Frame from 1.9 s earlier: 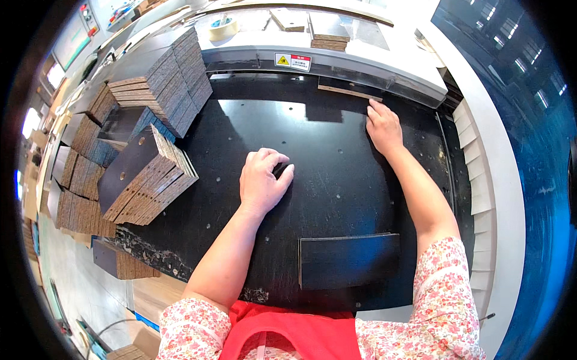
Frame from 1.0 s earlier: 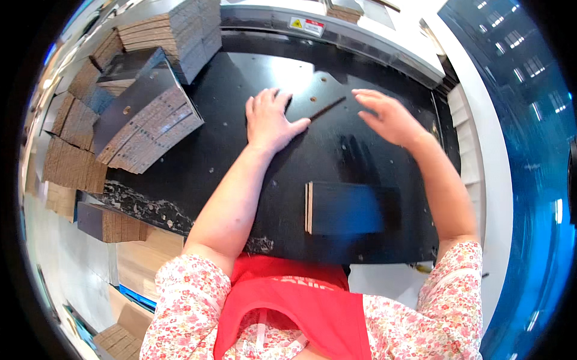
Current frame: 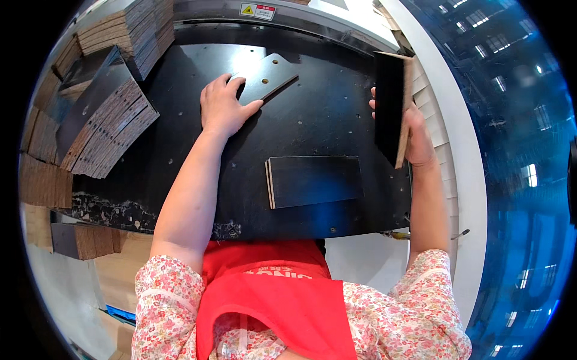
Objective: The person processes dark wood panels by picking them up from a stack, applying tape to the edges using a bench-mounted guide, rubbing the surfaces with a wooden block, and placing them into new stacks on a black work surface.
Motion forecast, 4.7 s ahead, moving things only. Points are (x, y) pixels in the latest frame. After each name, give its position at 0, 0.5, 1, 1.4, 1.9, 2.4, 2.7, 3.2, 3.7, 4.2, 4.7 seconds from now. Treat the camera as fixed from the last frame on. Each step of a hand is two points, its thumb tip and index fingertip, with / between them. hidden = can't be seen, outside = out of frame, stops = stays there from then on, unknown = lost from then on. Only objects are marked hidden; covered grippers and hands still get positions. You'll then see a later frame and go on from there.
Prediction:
dark rectangular wood panel: (392, 106) (385, 117) (377, 130) (375, 135) (370, 133) (367, 127) (366, 110) (370, 81) (376, 65) stops
right hand: (401, 111)/(380, 91) (402, 111)/(384, 101) (395, 130)/(388, 125) (393, 158)/(393, 146) (374, 151)/(370, 141) (368, 143)/(367, 137) (367, 125)/(365, 118) (367, 89)/(368, 85) (378, 71)/(381, 69) (361, 65)/(375, 73) (360, 61)/(369, 69)

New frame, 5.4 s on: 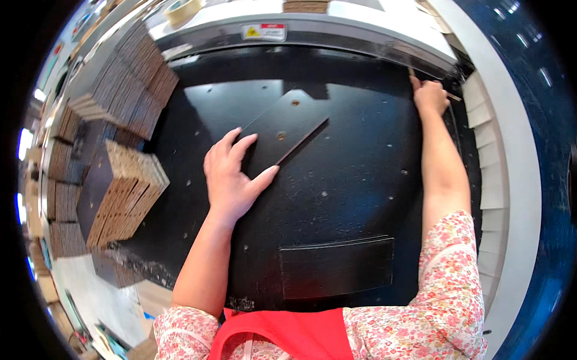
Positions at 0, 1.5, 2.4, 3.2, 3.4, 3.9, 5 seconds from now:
dark wood panel with drilled holes: (278, 132) (452, 121) (469, 100) (453, 110) (448, 112) (423, 150) (438, 148)
left hand: (268, 169)/(252, 137) (279, 157)/(269, 139) (279, 154)/(270, 142) (276, 152)/(268, 141) stops
right hand: (412, 78)/(424, 87) (456, 130)/(463, 122) (462, 120)/(467, 123) (440, 134)/(447, 136) (436, 132)/(444, 138) (437, 143)/(433, 151) (425, 141)/(426, 138)

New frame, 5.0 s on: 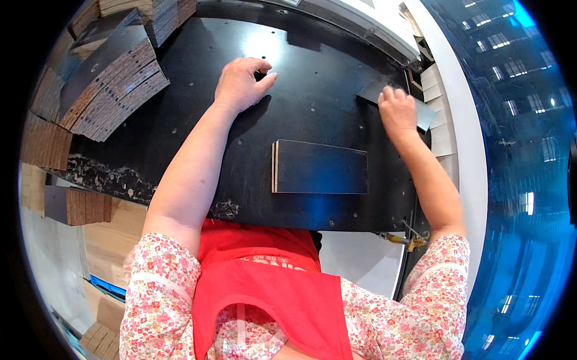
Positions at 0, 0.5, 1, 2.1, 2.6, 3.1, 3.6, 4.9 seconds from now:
dark wood panel with drilled holes: (397, 106) (408, 90) (394, 91) (254, 28) (87, 60) (103, 48) (106, 41) (106, 41)
dark rectangular wood panel: (323, 168) (323, 168) (323, 168) (323, 168) (323, 168) (323, 168) (323, 168) (340, 157)
left hand: (272, 76)/(266, 70) (271, 75)/(265, 70) (266, 76)/(262, 68) (229, 40)/(230, 28) (70, 78)/(75, 55) (92, 77)/(95, 53) (98, 79)/(95, 57) (303, 185)/(327, 126)
right hand: (388, 98)/(388, 97) (407, 94)/(411, 95) (410, 91)/(402, 89) (381, 108)/(377, 103) (380, 119)/(377, 112) (378, 121)/(374, 113) (376, 122)/(372, 113) (386, 120)/(382, 112)

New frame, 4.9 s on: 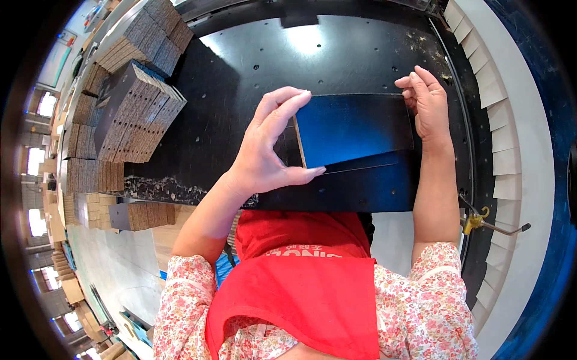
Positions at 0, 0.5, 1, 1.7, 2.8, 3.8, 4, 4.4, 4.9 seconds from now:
dark rectangular wood panel: (353, 127) (364, 71) (434, 66) (413, 75) (416, 74) (425, 77) (428, 77) (435, 75) (413, 76)
left hand: (315, 166)/(312, 97) (363, 105)/(352, 30) (292, 73)/(288, 58) (277, 77)/(274, 71) stops
right hand: (412, 73)/(408, 65) (376, 97)/(388, 70) (445, 74)/(442, 68) (428, 74)/(422, 85) (427, 76)/(422, 84) (430, 78)/(427, 84) (429, 77)/(429, 82) (430, 76)/(431, 79) (415, 82)/(420, 68)

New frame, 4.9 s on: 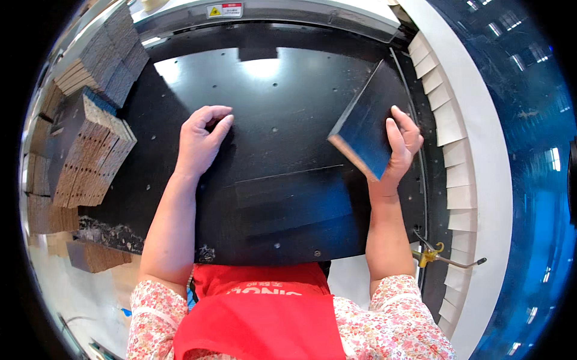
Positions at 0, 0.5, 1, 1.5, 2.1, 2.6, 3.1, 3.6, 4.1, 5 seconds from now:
dark rectangular wood panel: (372, 120) (366, 120) (359, 120) (323, 138) (293, 171) (332, 141) (345, 136) (384, 123) (403, 109) (391, 113)
left hand: (231, 118)/(231, 111) (230, 118)/(231, 111) (240, 119)/(240, 110) (296, 152)/(296, 145) (236, 96)/(246, 109) (233, 106)/(239, 115) (238, 111)/(242, 119) (239, 113)/(242, 119) (240, 115)/(242, 120) (241, 117)/(241, 120)
right hand: (376, 129)/(383, 116) (368, 133)/(374, 121) (365, 132)/(368, 120) (333, 158)/(334, 154) (310, 185)/(307, 182) (343, 157)/(343, 153) (353, 154)/(358, 152) (376, 133)/(397, 119) (410, 123)/(397, 127) (409, 122)/(396, 128)

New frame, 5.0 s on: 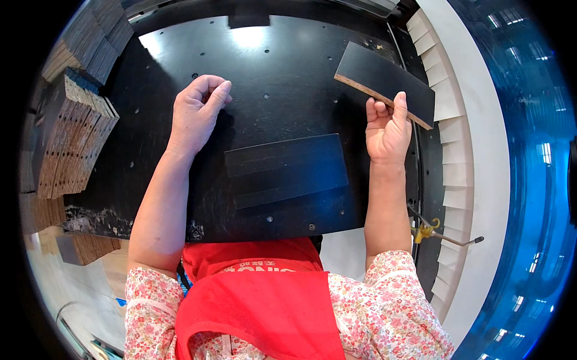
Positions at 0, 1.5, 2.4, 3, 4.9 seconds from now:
dark rectangular wood panel: hidden hidden hidden outside (239, 48)
dark rectangular wood panel: (386, 84) (352, 99) (352, 99) (353, 97) (367, 30)
left hand: (229, 85)/(229, 89) (232, 88)/(231, 93) (234, 91)/(232, 95) (241, 66)/(239, 58) (195, 103)/(188, 75)
right hand: (405, 94)/(391, 99) (341, 110)/(344, 105) (341, 111)/(344, 105) (340, 110)/(341, 104) (359, 36)/(358, 36)

